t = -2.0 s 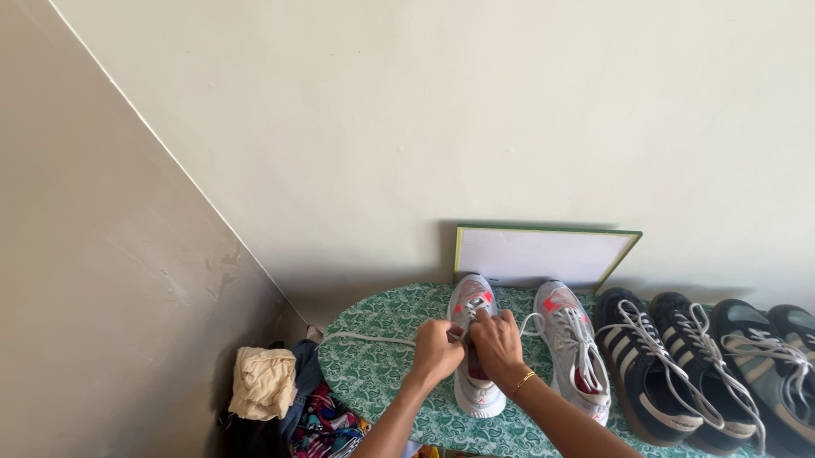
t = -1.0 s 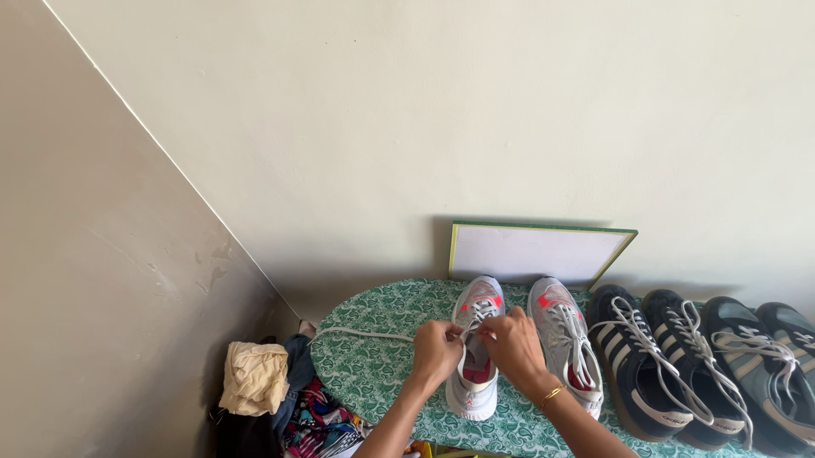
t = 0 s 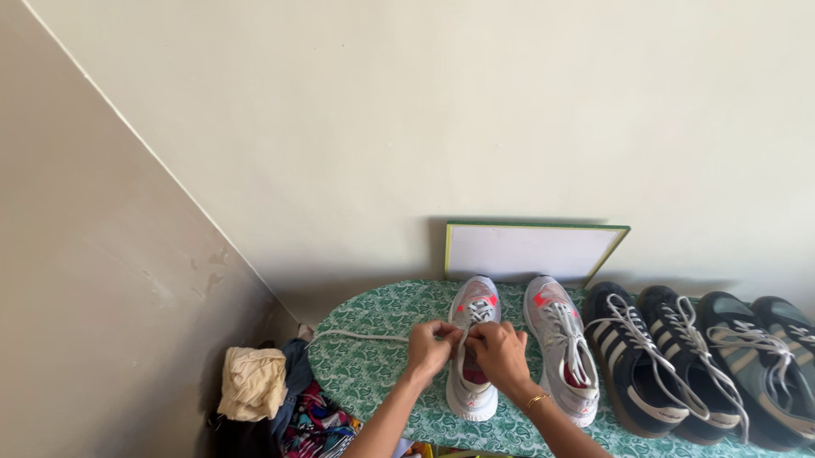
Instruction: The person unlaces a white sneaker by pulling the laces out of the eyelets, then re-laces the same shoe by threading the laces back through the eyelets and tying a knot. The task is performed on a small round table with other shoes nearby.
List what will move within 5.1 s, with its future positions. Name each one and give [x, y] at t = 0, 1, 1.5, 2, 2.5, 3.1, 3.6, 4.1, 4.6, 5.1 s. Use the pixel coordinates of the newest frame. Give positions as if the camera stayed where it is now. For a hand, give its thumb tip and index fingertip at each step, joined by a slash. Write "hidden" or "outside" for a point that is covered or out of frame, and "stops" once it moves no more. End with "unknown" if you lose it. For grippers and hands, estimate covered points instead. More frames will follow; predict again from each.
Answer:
white shoelace: [465, 327] [422, 328] [426, 337] [436, 327] [397, 310] [473, 318] [473, 319] [478, 321] [475, 319] [471, 319]
left hand: [459, 332]/[459, 335] [315, 300]/[313, 300] [339, 358]/[340, 350] [416, 331]/[419, 338] [230, 275]/[232, 280] [472, 320]/[474, 321] [480, 332]/[481, 330] [483, 329]/[480, 323] [478, 331]/[469, 323] [484, 330]/[478, 324]
right hand: [468, 340]/[471, 335] [488, 351]/[501, 345] [485, 351]/[499, 344] [479, 353]/[494, 345] [485, 348]/[504, 341] [489, 337]/[493, 332] [492, 336]/[489, 332] [492, 337]/[491, 331] [491, 343]/[490, 331] [498, 337]/[484, 333]

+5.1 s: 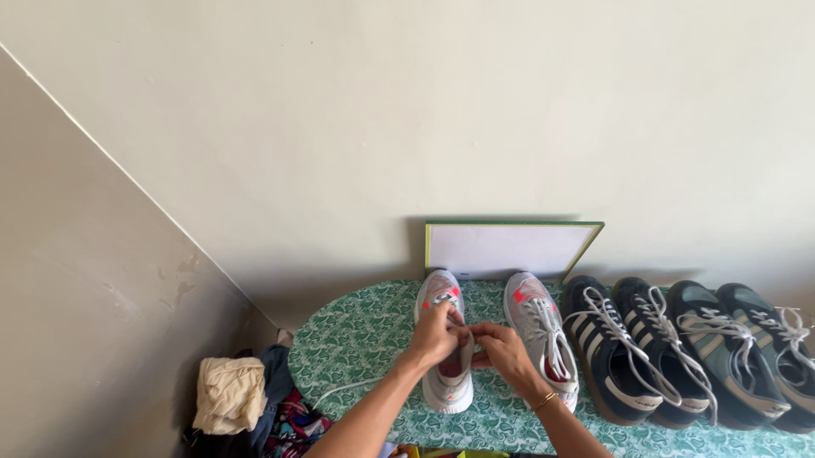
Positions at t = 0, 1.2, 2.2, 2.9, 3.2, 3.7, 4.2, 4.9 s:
white shoelace: [452, 318] [449, 325] [465, 327] [481, 325] [497, 319] [497, 319] [462, 322] [455, 291]
left hand: [464, 328]/[459, 323] [431, 332]/[437, 311] [435, 347]/[394, 289] [450, 369]/[426, 295] [452, 359]/[417, 303] [443, 351]/[436, 315] [409, 327]/[417, 340] [451, 276]/[447, 243]
right hand: [479, 335]/[465, 331] [475, 327]/[476, 323] [556, 321]/[547, 320] [507, 327]/[510, 315] [458, 342]/[461, 334] [464, 324]/[465, 327] [502, 309]/[490, 314] [464, 303]/[460, 303]

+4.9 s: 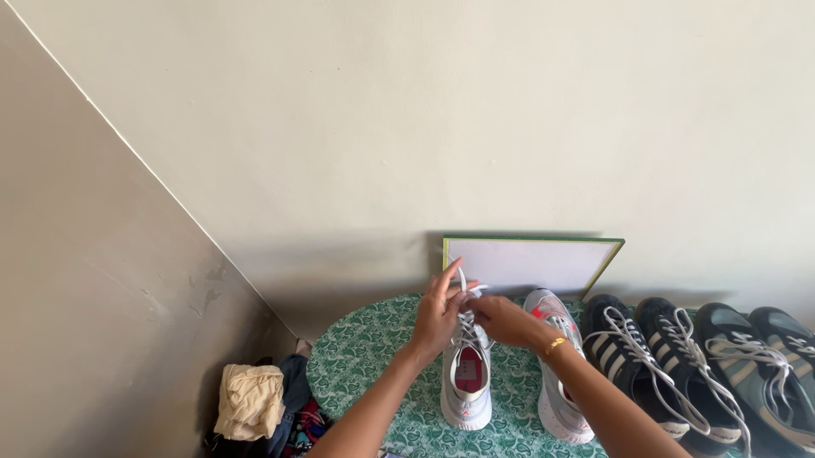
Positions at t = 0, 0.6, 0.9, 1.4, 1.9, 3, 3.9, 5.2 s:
white shoelace: [466, 305] [464, 305] [468, 323] [461, 307] [463, 315] [468, 302] [465, 333] [472, 321]
left hand: [463, 291]/[458, 258] [457, 293]/[460, 265] [433, 284]/[425, 274] [468, 299]/[475, 296] [462, 312]/[463, 312] [448, 299]/[448, 302] [451, 339]/[457, 328] [455, 316]/[464, 319]
right hand: [475, 318]/[472, 318] [473, 298]/[472, 284] [499, 286]/[494, 298] [464, 310]/[459, 317] [465, 304]/[466, 302] [512, 270]/[489, 290] [484, 347]/[475, 331] [493, 308]/[478, 317]

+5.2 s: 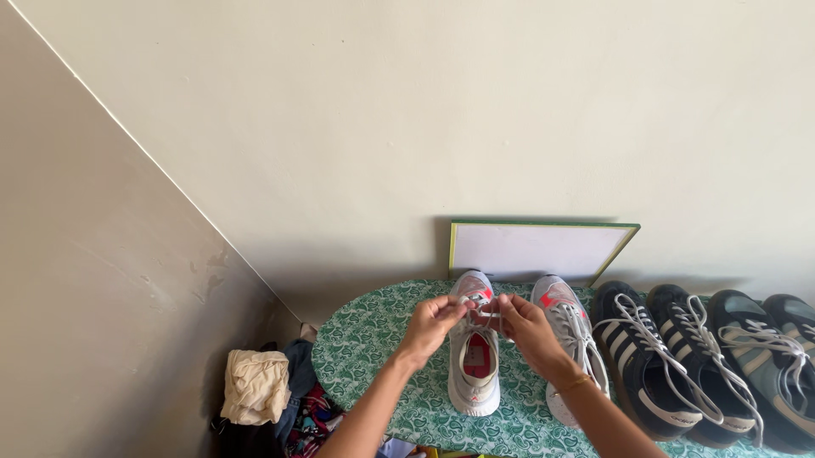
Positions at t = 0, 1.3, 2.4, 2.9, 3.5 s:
white sneaker with pink accents: [570, 347] [570, 347] [570, 347] [568, 340] [510, 339]
left hand: [464, 307]/[473, 310] [476, 297]/[475, 303] [464, 286]/[458, 304] [469, 305]/[433, 306] [485, 333]/[437, 302]
right hand: [504, 299]/[488, 307] [480, 320]/[482, 309] [472, 342]/[473, 345] [579, 342]/[602, 308] [506, 361]/[531, 329]

